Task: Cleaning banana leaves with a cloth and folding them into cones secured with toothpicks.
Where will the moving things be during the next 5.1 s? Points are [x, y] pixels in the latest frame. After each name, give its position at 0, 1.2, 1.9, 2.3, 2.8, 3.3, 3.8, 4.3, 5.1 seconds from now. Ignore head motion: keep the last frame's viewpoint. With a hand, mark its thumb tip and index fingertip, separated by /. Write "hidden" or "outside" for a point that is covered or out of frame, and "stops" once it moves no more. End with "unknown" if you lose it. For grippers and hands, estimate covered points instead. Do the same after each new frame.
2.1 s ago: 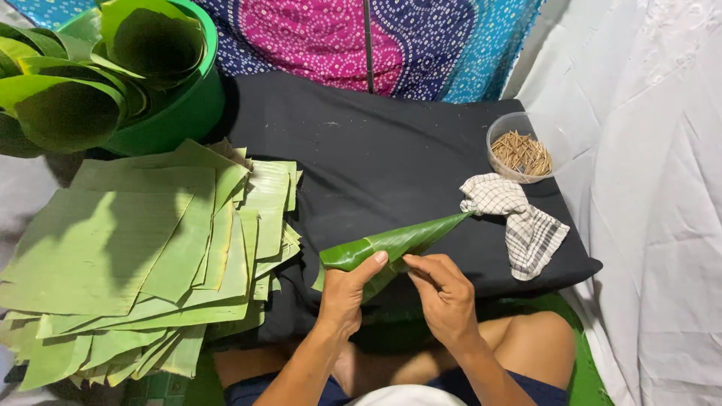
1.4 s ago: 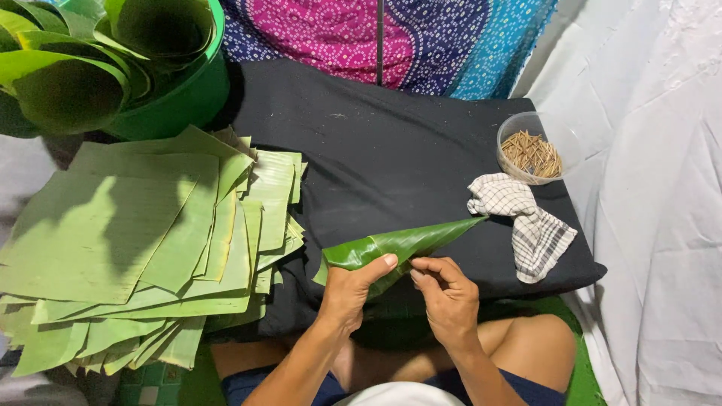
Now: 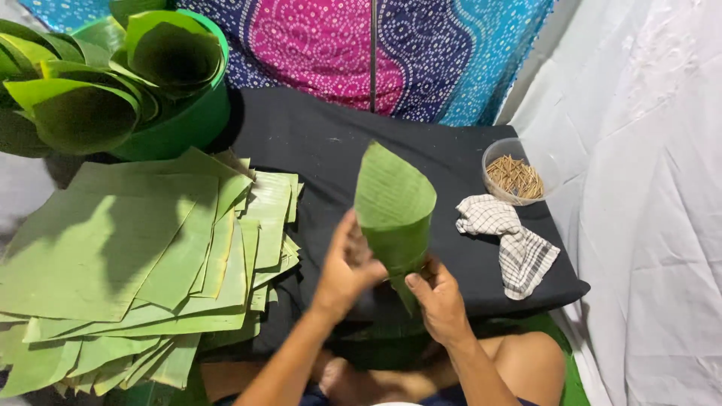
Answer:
banana leaf cone: [397, 226] [371, 226] [382, 263] [396, 252] [402, 305] [396, 296] [393, 239] [381, 237] [348, 241]
wooden toothpick: hidden hidden hidden hidden [405, 232] [401, 232] [400, 195] [374, 196] hidden
left hand: [385, 264]/[363, 215] [391, 278]/[365, 241] [352, 272]/[398, 275] [363, 258]/[389, 250] [391, 307]/[380, 247] [394, 300]/[374, 239] [382, 274]/[371, 234] [364, 263]/[359, 229] [313, 295]/[295, 244]
right hand: [409, 276]/[405, 256] [401, 290]/[414, 261] [401, 256]/[419, 208] [406, 265]/[427, 221] [420, 307]/[451, 254] [414, 297]/[436, 247] [422, 268]/[423, 237] [407, 270]/[410, 241] [358, 277]/[359, 236]

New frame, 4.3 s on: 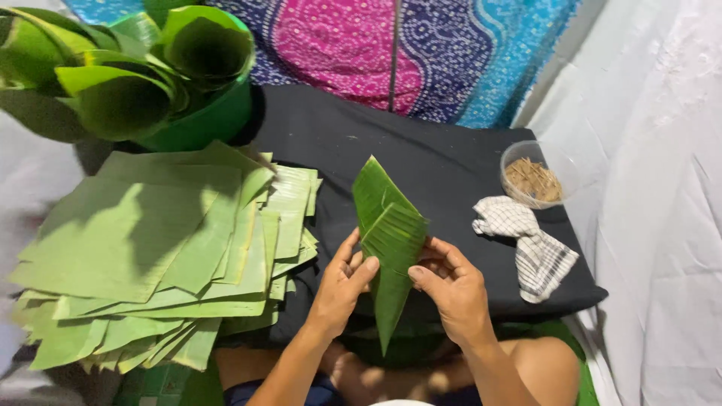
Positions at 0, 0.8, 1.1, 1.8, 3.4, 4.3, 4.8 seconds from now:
banana leaf cone: [390, 239] [340, 247] [318, 257] [201, 103] [6, 56] outside outside
banana leaf sheet: [115, 237] [115, 237] [115, 237] [115, 237] [115, 237] [115, 237] [103, 223]
left hand: [374, 261]/[369, 229] [324, 289]/[307, 241] [303, 297]/[287, 253] [188, 221]/[20, 98] outside [82, 212]/[56, 199] [92, 221]/[55, 224]
right hand: [416, 270]/[420, 241] [368, 275]/[369, 235] [340, 276]/[342, 240] [242, 175]/[231, 109] unknown

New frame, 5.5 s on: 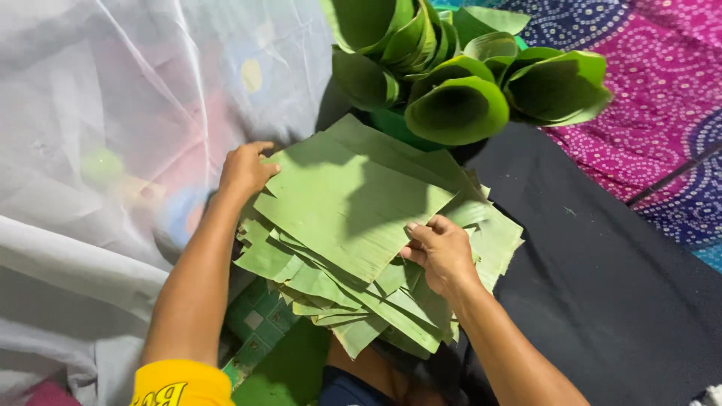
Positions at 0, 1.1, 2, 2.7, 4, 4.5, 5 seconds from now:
banana leaf sheet: [353, 203] outside [598, 390] outside outside outside outside
left hand: [278, 169]/[269, 144] [551, 374]/[550, 342] [465, 332]/[465, 308] [499, 317]/[507, 316] [491, 325]/[501, 312] [490, 327]/[500, 313] [509, 307]/[529, 296]
right hand: [412, 224]/[417, 232] outside outside [612, 391]/[631, 363] [630, 398]/[626, 362] [570, 373]/[586, 345] outside

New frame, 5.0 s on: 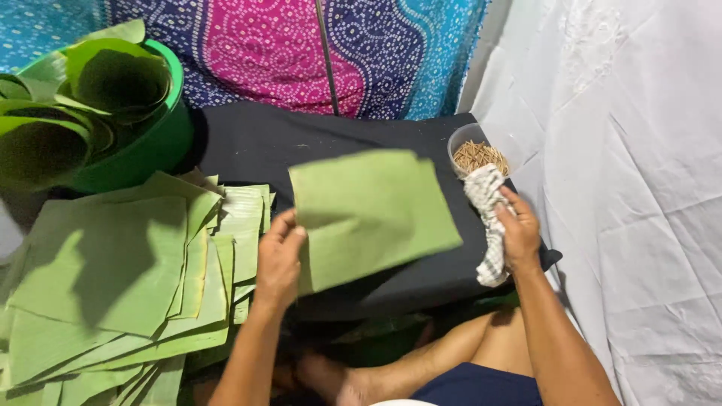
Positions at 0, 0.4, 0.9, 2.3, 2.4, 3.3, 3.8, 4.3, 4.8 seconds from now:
banana leaf sheet: [370, 217] [385, 230] [369, 221] [414, 224] [409, 221] [394, 219] [373, 215] [370, 217] [373, 233]
white checkered cloth: [490, 220] [495, 214] [429, 215] [346, 243] [360, 232] [506, 223] stops
left hand: [303, 233]/[310, 214] [329, 280]/[342, 282] [315, 248]/[326, 243] [325, 248]/[300, 225] [324, 248]/[297, 225] [300, 238]/[301, 235] [346, 273]/[349, 234] [385, 273]/[393, 249] [382, 267]/[397, 242]
right hand: [492, 208]/[492, 189] [509, 199]/[507, 184] [439, 198]/[438, 173] [337, 242]/[332, 220] [340, 234]/[338, 209] [512, 188]/[478, 187] [457, 236]/[445, 226] [456, 231]/[436, 230] [459, 230]/[434, 228]

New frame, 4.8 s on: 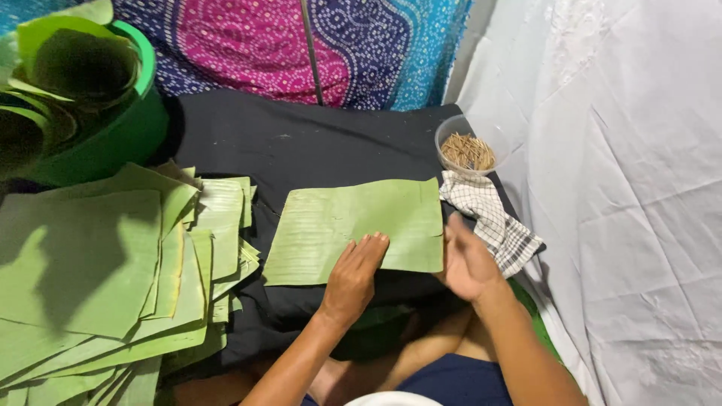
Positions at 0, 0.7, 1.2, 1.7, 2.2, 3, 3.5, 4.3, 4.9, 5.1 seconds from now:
banana leaf sheet: [359, 229] [372, 244] [367, 248] [378, 242] [378, 239] [380, 242] [379, 240] [387, 244] stops
left hand: [368, 263]/[383, 238] [384, 253]/[379, 234] [369, 216]/[371, 208] [361, 209]/[365, 196] [365, 192]/[365, 181] [367, 201]/[383, 194] [366, 198]/[376, 192] [356, 207]/[366, 203] stops
right hand: [445, 225]/[420, 224] [432, 232]/[421, 206] [441, 248]/[405, 220] [428, 227]/[396, 214] [424, 235]/[398, 222] [451, 252]/[441, 211] [445, 259]/[449, 227] [447, 252]/[434, 237] [473, 266]/[472, 243] [455, 256]/[448, 251]

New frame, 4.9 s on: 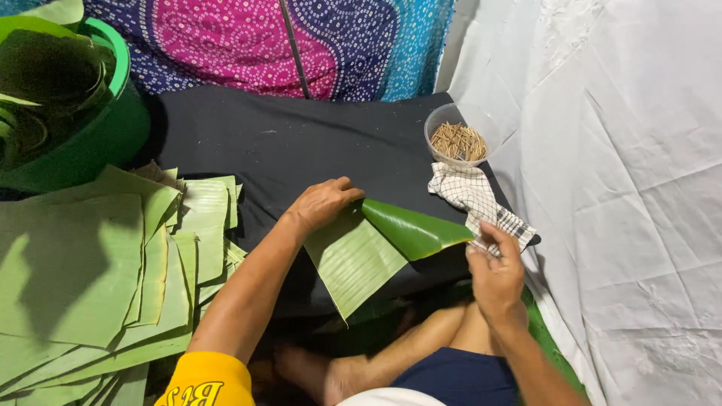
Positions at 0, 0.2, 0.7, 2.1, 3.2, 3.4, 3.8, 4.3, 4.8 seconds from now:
banana leaf sheet: [381, 242] [379, 239] [369, 251] [366, 186] [338, 208] [343, 212] [345, 206] [339, 202] [335, 203]
left hand: [350, 204]/[362, 195] [345, 203]/[356, 194] [330, 232]/[339, 208] [367, 257]/[342, 217] [338, 235]/[335, 220] [317, 248]/[344, 211] [332, 226]/[340, 217] [306, 178]/[297, 158] [306, 203]/[302, 179]
right hand: [464, 256]/[463, 233] [446, 246]/[439, 241] [417, 247]/[417, 238] [352, 250]/[373, 201] [375, 242]/[377, 226] [375, 242]/[376, 224] [377, 238]/[377, 200] [383, 245]/[364, 208] [389, 245]/[370, 209]

